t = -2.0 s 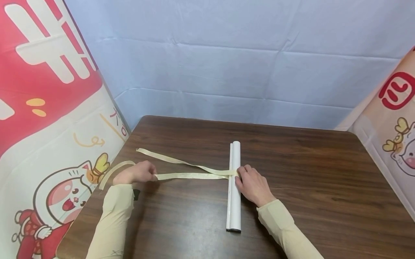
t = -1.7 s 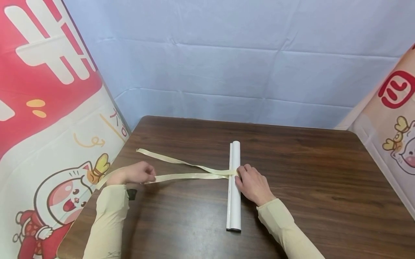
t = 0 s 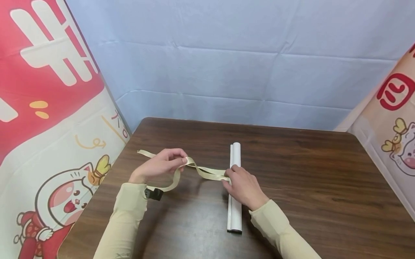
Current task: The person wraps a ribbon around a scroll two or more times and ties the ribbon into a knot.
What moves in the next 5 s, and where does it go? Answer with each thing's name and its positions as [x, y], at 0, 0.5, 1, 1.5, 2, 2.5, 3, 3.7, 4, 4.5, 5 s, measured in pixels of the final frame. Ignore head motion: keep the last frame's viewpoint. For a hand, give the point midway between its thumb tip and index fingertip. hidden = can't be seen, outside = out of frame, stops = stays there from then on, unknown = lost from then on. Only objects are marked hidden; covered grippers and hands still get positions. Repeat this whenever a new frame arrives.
pale yellow satin ribbon: [214, 175] [208, 169] [217, 169] [221, 172] [230, 171] [232, 175] [233, 176] stops
left hand: [192, 164] [212, 170] [218, 172] [204, 168] [197, 169] [194, 175] [190, 176] [176, 176] [169, 176] [162, 175] [155, 174]
right hand: [229, 179] [210, 180] [221, 172] [233, 168] [256, 159] [270, 155] [285, 155] [303, 153] [310, 152] [324, 152] [335, 155]

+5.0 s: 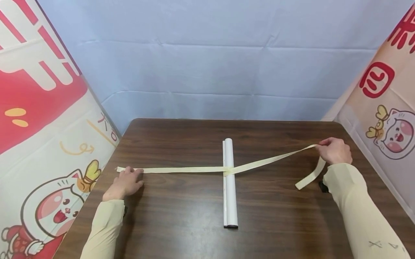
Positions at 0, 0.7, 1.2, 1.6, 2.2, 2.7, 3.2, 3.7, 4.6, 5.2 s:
left hand: [148, 176] [147, 177] [159, 169] [195, 162] [227, 166] [230, 167] [234, 168] [234, 169] [235, 164] [236, 165]
right hand: [323, 145] [325, 149] [310, 150] [279, 154] [248, 168] [249, 167] [244, 161] [242, 157] [240, 165] [239, 172]

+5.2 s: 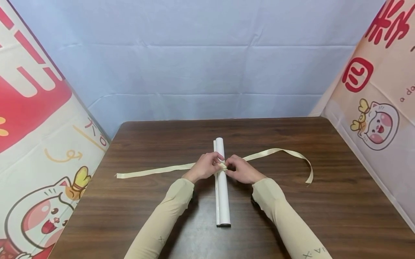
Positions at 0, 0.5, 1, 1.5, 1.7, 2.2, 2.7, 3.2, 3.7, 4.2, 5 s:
left hand: [227, 164] [227, 168] [225, 168] [225, 168] [226, 168] [224, 168] [221, 168] [216, 170] [212, 169] [207, 169] [201, 169]
right hand: [230, 171] [230, 169] [233, 168] [232, 171] [231, 172] [232, 173] [236, 172] [240, 170] [242, 174] [246, 178] [250, 168]

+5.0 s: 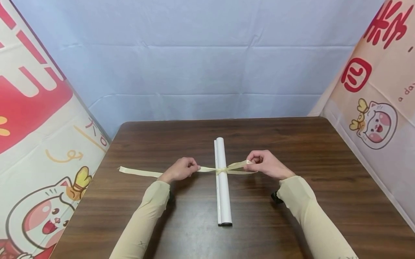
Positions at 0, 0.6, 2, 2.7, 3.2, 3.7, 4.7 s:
left hand: [202, 169] [198, 169] [191, 168] [186, 168] [183, 169] [178, 171] [176, 175]
right hand: [251, 167] [262, 174] [280, 175] [291, 166] [296, 162] [301, 165] [295, 173]

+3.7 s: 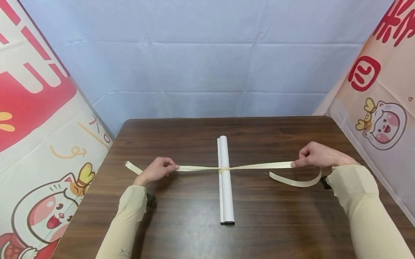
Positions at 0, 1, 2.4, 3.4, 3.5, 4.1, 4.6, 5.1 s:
left hand: [181, 169] [178, 173] [211, 169] [209, 181] [210, 181] [218, 177] [224, 168] [228, 168]
right hand: [305, 165] [299, 173] [266, 162] [249, 173] stops

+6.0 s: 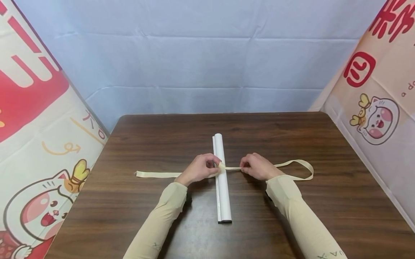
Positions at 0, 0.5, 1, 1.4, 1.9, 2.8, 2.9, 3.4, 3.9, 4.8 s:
left hand: [224, 169] [220, 162] [221, 159] [222, 158] [222, 157] [221, 161] stops
right hand: [247, 169] [247, 168] [247, 161] [246, 155] [241, 150] [222, 151] [222, 152] [222, 153] [226, 158] [224, 160]

